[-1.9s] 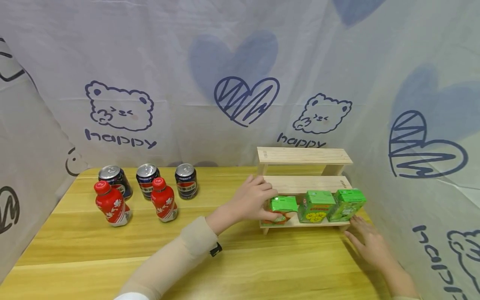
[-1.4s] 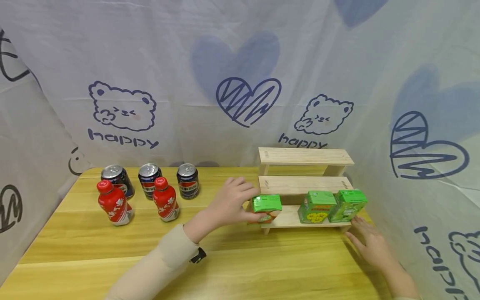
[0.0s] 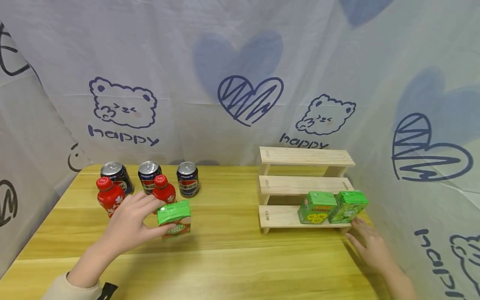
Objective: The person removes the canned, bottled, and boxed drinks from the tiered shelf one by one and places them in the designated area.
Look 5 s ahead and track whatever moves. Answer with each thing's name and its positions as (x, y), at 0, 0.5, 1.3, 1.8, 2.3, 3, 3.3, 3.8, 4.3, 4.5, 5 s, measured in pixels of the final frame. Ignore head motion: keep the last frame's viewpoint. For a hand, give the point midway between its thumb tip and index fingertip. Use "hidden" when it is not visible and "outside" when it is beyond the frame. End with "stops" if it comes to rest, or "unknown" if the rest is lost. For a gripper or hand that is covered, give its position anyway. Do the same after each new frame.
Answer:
green and red juice carton: (175, 217) (140, 223) (114, 233) (105, 233) (98, 233) stops
left hand: (174, 214) (141, 220) (114, 224) (103, 223) (96, 223) (95, 220) (87, 216) (88, 204) (138, 192) (158, 188) (209, 188)

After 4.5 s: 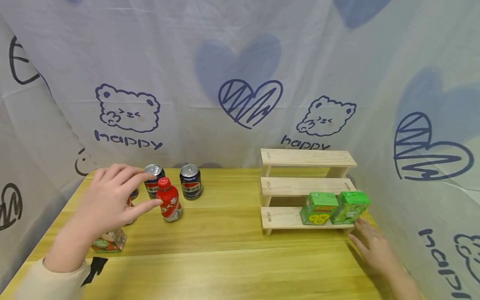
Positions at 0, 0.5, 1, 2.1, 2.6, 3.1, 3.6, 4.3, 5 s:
green carton with yellow lemons: (319, 208) (319, 208) (319, 208) (319, 208) (321, 208) (323, 208) (324, 209) (317, 208) (280, 208)
left hand: (161, 188) (211, 189) (249, 193) (301, 197) (312, 200) (316, 201) (318, 203) (310, 204) (276, 204)

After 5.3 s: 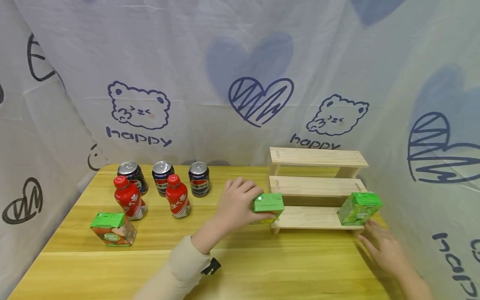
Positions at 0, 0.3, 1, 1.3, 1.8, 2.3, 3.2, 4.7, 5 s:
green carton with yellow lemons: (268, 208) (247, 210) (218, 221) (203, 226) (177, 229) (165, 230) (157, 227) stops
left hand: (266, 204) (246, 207) (217, 217) (203, 223) (179, 226) (169, 226) (159, 221) (166, 208) (176, 200)

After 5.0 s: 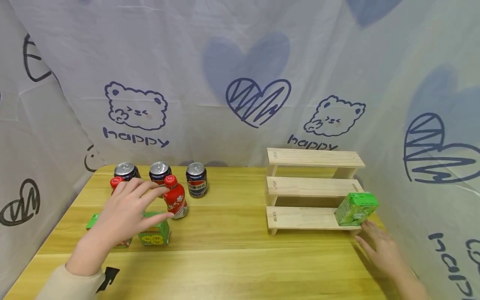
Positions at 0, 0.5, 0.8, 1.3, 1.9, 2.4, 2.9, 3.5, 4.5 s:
left hand: (173, 201) (205, 191) (224, 186) (260, 185) (292, 188) (312, 194) (336, 201) (347, 201) (351, 201)

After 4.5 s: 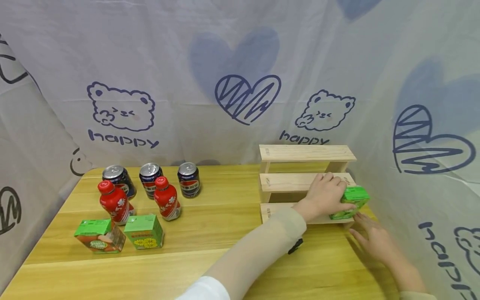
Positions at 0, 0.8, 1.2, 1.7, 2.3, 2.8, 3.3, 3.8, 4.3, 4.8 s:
all-green juice carton: (352, 203) (333, 204) (317, 203) (293, 203) (267, 205) (243, 205) (220, 212) (207, 220) (199, 224) (191, 225)
left hand: (343, 195) (324, 197) (308, 198) (286, 199) (261, 200) (237, 203) (216, 209) (204, 216) (197, 219) (190, 219)

